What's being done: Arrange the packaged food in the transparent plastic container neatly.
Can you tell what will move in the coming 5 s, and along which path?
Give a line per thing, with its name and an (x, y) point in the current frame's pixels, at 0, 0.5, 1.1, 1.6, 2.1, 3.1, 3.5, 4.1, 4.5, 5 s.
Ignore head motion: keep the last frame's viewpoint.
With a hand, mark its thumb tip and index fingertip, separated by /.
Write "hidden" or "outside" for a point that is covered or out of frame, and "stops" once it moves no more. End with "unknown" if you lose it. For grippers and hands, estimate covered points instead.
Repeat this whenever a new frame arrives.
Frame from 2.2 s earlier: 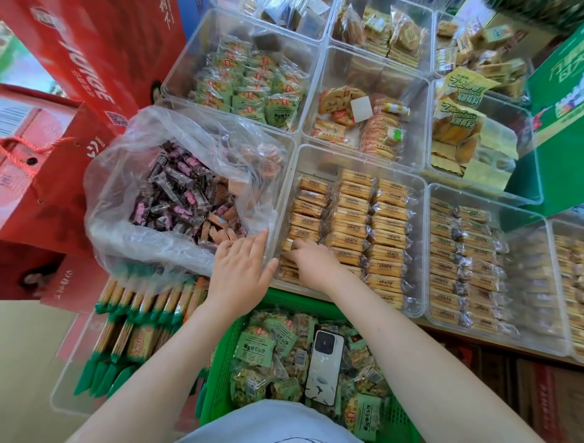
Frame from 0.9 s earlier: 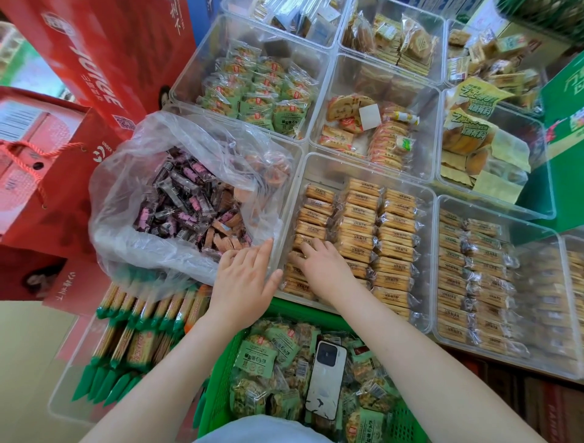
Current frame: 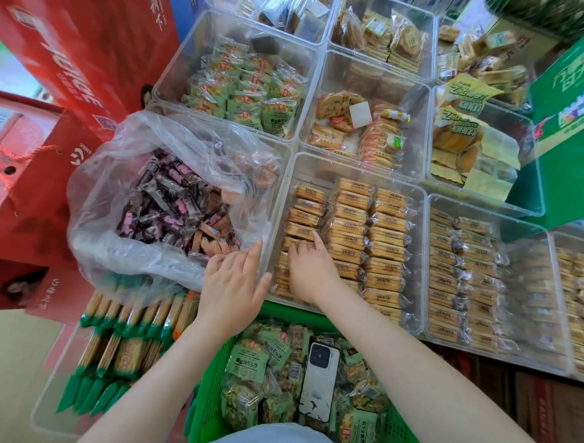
right hand: (294, 266)/(294, 239) (287, 247)/(291, 217) (303, 228)/(308, 196) (295, 233)/(299, 199) (299, 226)/(306, 200) (296, 213)/(293, 198) (294, 228)/(297, 196) (296, 232)/(310, 201) (326, 229)/(347, 202) (307, 241)/(335, 207)

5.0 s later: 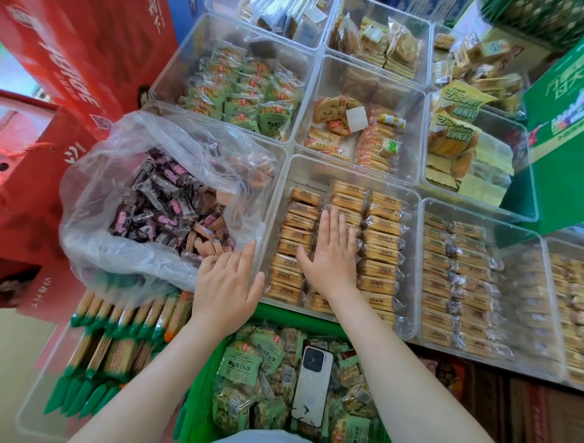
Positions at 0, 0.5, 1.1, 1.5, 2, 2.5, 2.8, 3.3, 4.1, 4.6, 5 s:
left hand: (258, 270)/(245, 246) (322, 270)/(317, 234) (341, 265)/(320, 246) (480, 295)/(478, 261) (479, 306)/(461, 273) (478, 283)/(467, 251) (476, 271)/(466, 244) (480, 269)/(464, 238) (485, 263)/(478, 230) (489, 263)/(477, 230) (486, 275)/(481, 245)
right hand: (300, 243)/(329, 209) (365, 287)/(367, 269) (382, 292)/(392, 259) (495, 298)/(506, 283) (479, 281)/(469, 287) (491, 268)/(476, 275) (478, 252)/(466, 254) (477, 243)/(475, 247) (488, 244)/(491, 250) (490, 244)/(491, 249) (503, 250)/(491, 241)

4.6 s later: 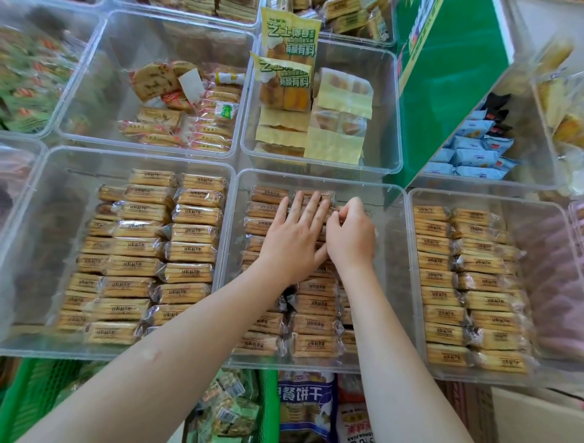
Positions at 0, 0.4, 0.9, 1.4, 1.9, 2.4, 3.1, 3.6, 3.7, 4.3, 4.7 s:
left hand: (333, 237)/(324, 196) (325, 254)/(321, 216) (336, 240)/(329, 203) (310, 278)/(305, 239) (292, 300)/(301, 260) (304, 319)/(301, 272) (290, 323)/(279, 283) (272, 291)/(264, 250) (267, 285)/(261, 253) (256, 291)/(255, 264) (248, 292)/(252, 270)
right hand: (340, 212)/(342, 217) (352, 217)/(345, 207) (344, 201)/(334, 194) (335, 276)/(334, 268) (326, 303)/(336, 320) (321, 324)/(344, 348) (323, 294)/(325, 262) (285, 258)/(280, 223) (282, 252)/(281, 222) (265, 247)/(272, 238) (253, 240)/(252, 233)

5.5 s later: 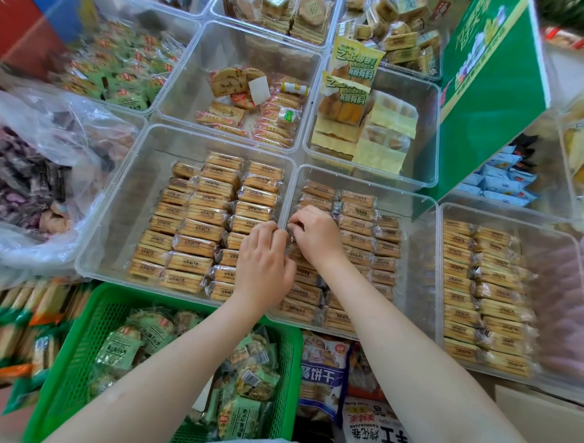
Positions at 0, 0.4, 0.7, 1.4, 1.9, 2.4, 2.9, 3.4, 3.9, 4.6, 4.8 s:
left hand: (283, 260)/(279, 245) (314, 254)/(316, 223) (322, 256)/(322, 226) (328, 244)/(317, 214) (334, 234)/(326, 204) (323, 232)/(320, 205) (302, 280)/(297, 262) (309, 281)/(313, 246) (310, 306)/(305, 274) (302, 319)/(294, 299) (289, 285)/(283, 270)
right hand: (293, 223)/(292, 224) (341, 248)/(337, 236) (334, 252)/(327, 235) (334, 233)/(332, 216) (344, 224)/(347, 205) (338, 232)/(352, 206) (313, 254)/(347, 219) (323, 255)/(337, 232) (321, 274)/(344, 257) (315, 289)/(338, 277) (316, 293)/(333, 290)

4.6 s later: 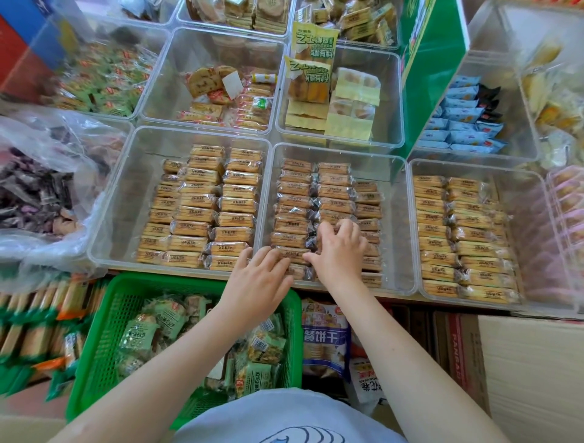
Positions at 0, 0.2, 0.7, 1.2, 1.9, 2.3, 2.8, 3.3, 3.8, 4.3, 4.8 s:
left hand: (290, 274)/(284, 263) (276, 249)/(270, 238) (272, 248)/(268, 239) (271, 244)/(267, 229) (280, 263)/(268, 256) (271, 258)/(269, 248) (300, 263)/(291, 263) (338, 250)/(337, 219) (343, 229)/(334, 201) (348, 224)/(343, 194) (345, 258)/(337, 217)
right hand: (302, 251)/(321, 237) (303, 254)/(318, 249) (313, 250)/(314, 256) (302, 247)/(306, 253) (299, 271)/(315, 275) (305, 261)/(312, 269) (332, 244)/(352, 249) (346, 226)/(348, 241) (350, 211)/(348, 203) (359, 201)/(352, 201) (353, 232)/(343, 248)

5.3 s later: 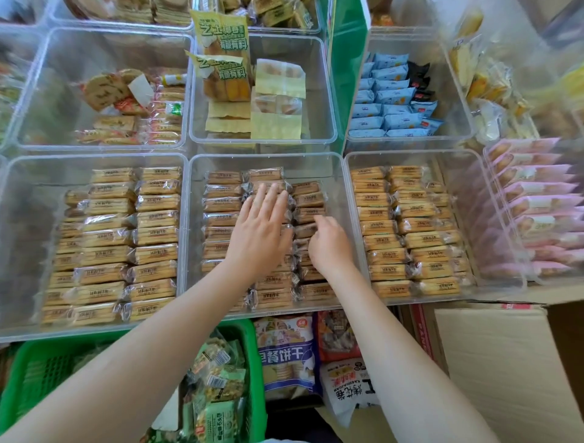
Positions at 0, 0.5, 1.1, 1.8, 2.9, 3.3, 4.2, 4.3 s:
left hand: (292, 224)/(283, 191) (291, 230)/(280, 197) (290, 230)/(280, 197) (289, 231)/(279, 199) (269, 265)/(257, 231) (266, 270)/(257, 240) stops
right hand: (319, 232)/(316, 214) (310, 224)/(302, 198) (303, 205)/(306, 181) (298, 213)/(306, 189) (307, 265)/(306, 238) (320, 265)/(311, 251) (336, 263)/(313, 241) (333, 276)/(308, 254)

